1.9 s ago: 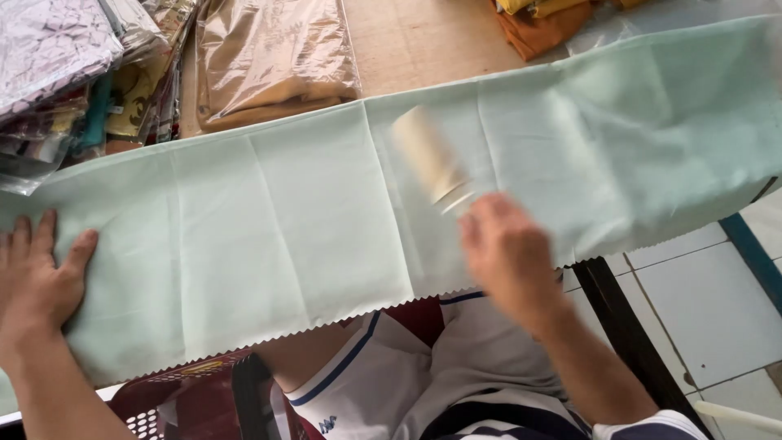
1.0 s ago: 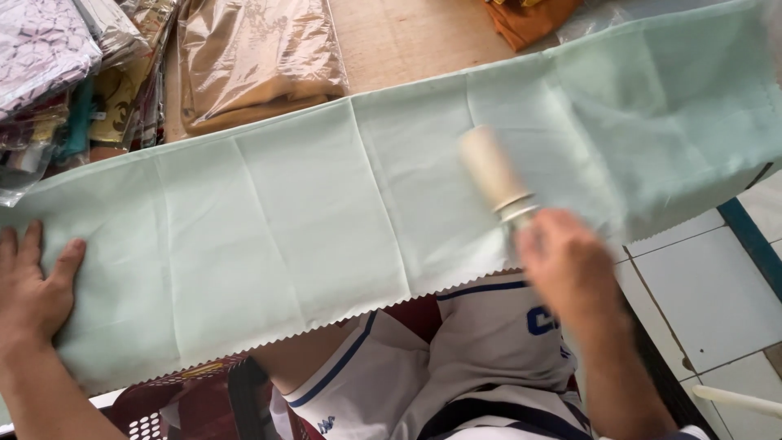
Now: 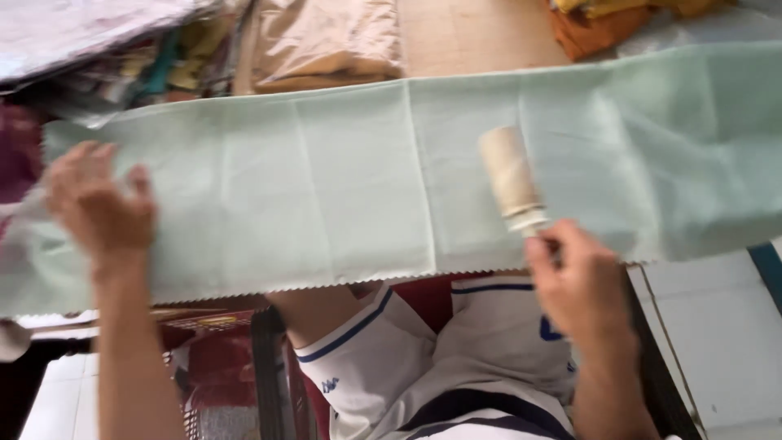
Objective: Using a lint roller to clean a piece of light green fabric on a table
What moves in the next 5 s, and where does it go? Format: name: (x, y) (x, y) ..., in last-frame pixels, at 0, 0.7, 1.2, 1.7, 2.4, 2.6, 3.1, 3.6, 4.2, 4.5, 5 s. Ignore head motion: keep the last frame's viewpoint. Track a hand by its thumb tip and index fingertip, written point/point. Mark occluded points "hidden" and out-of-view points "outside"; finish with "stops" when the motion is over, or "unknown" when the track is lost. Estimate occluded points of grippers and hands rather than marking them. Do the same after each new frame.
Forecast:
cream lint roller with white handle: (516, 187) (382, 135) (134, 141) (305, 146) (241, 186) (418, 205) (8, 297) (2, 277) outside outside (2, 194)
left hand: (144, 173)/(118, 154) (392, 193)/(388, 197) (150, 185)/(142, 202) (285, 209)/(270, 214) (255, 267)/(250, 269) (382, 269)/(376, 273) (57, 337)/(48, 360) (27, 330)/(0, 357) outside (16, 218)/outside (55, 232)/(83, 254)
right hand: (537, 244)/(540, 247) (481, 90)/(488, 82) (483, 94)/(488, 86) (483, 94)/(488, 87) (484, 95)/(489, 88) (488, 93)/(491, 88) (482, 94)/(487, 88) (483, 93)/(487, 87) stops

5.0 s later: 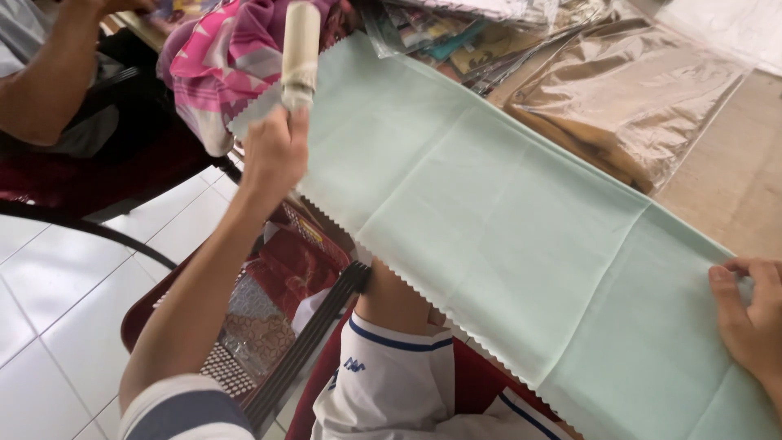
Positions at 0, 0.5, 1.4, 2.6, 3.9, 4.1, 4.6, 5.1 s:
cream lint roller with white handle: (299, 64) (243, 159) (338, 237) (401, 301) (463, 328) (519, 322) (581, 344) (638, 394)
left hand: (302, 110)/(301, 135) (257, 202)/(278, 222) (329, 292)/(339, 314) (407, 370)/(409, 372) (362, 247)/(386, 222) (364, 248)/(387, 222) stops
right hand: (720, 272)/(723, 270) (716, 270)/(721, 267) (716, 270)/(720, 266) (403, 377)/(399, 357) (533, 365)/(528, 355) (566, 372)/(563, 358) (620, 400)/(622, 390) outside/(689, 434)

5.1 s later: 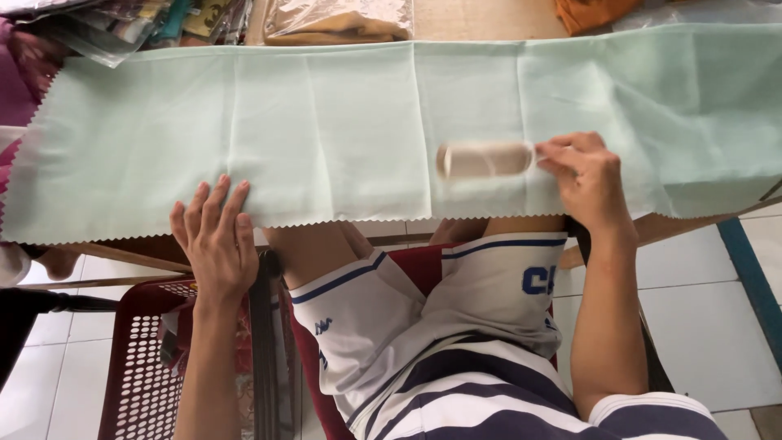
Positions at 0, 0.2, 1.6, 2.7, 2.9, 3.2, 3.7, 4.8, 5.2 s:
cream lint roller with white handle: (495, 159) (508, 184) (677, 184) outside outside outside outside (537, 70) (482, 35)
left hand: (244, 215)/(246, 183) (244, 214)/(248, 184) (240, 199)/(243, 177) unknown
right hand: (539, 162)/(531, 154) (559, 166)/(550, 156) (725, 167)/(716, 155) outside outside outside outside (583, 85)/(580, 65) (524, 60)/(520, 47)

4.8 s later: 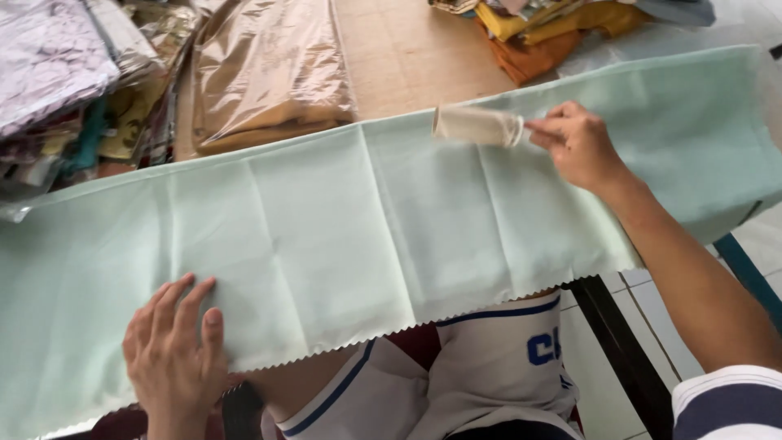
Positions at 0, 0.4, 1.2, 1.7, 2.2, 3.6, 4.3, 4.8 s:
cream lint roller with white handle: (484, 127) (421, 106) (259, 136) (130, 177) (62, 170) (102, 181) (253, 164) (365, 132)
left hand: (212, 311)/(208, 281) (209, 310)/(205, 280) (216, 309)/(203, 283) (221, 307)/(198, 271) (214, 308)/(192, 273) (218, 310)/(193, 273) (228, 310)/(205, 275) (234, 309)/(211, 273)
right hand: (534, 136)/(526, 118) (469, 124)/(462, 112) (307, 142)/(301, 131) (188, 169)/(182, 160) (126, 165)/(120, 156) (163, 171)/(163, 168) (302, 152)/(298, 146) (418, 126)/(413, 119)

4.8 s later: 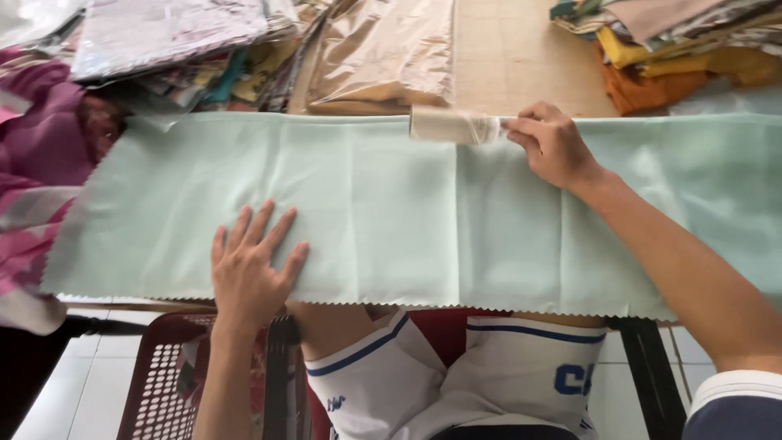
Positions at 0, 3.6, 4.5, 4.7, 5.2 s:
cream lint roller with white handle: (456, 127) (726, 281) (567, 266) (543, 249) (459, 241)
left hand: (308, 246)/(296, 211) (293, 298)/(298, 242) (310, 251)/(300, 215) (311, 249)/(299, 214) (297, 251)/(285, 218)
right hand: (507, 132)/(504, 125) outside (631, 322)/(640, 300) (613, 295)/(606, 278) (525, 270)/(515, 256)

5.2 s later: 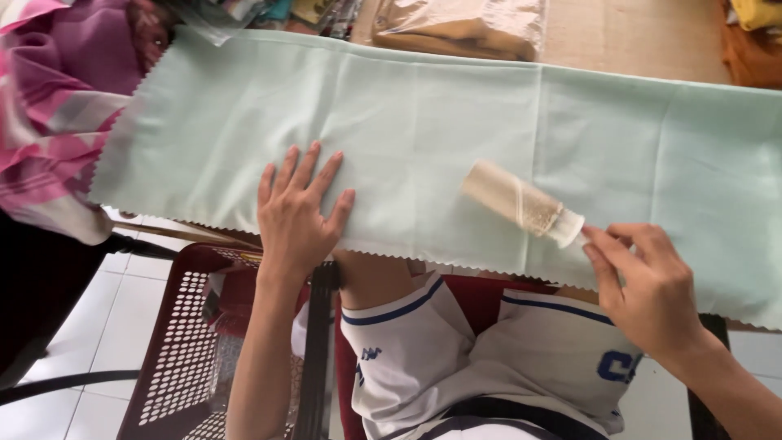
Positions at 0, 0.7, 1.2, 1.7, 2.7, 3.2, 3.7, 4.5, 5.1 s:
cream lint roller with white handle: (523, 204) (347, 198) (223, 189) (123, 187) (220, 177) (278, 196) (337, 208) (436, 246) (519, 272)
left hand: (349, 192)/(338, 154) (166, 194)/(159, 162) (97, 223)/(105, 181) (86, 309)/(81, 277) (98, 287)/(89, 241) (146, 249)/(143, 206) (157, 240)/(152, 203) (165, 236)/(157, 200) (173, 230)/(164, 204)
right hand: (595, 244)/(588, 228) (415, 220)/(404, 203) (294, 203)/(290, 196) (203, 195)/(199, 192) (295, 195)/(282, 189) (350, 213)/(340, 207) (409, 221)/(399, 215) (511, 247)/(502, 243) (615, 269)/(592, 257)

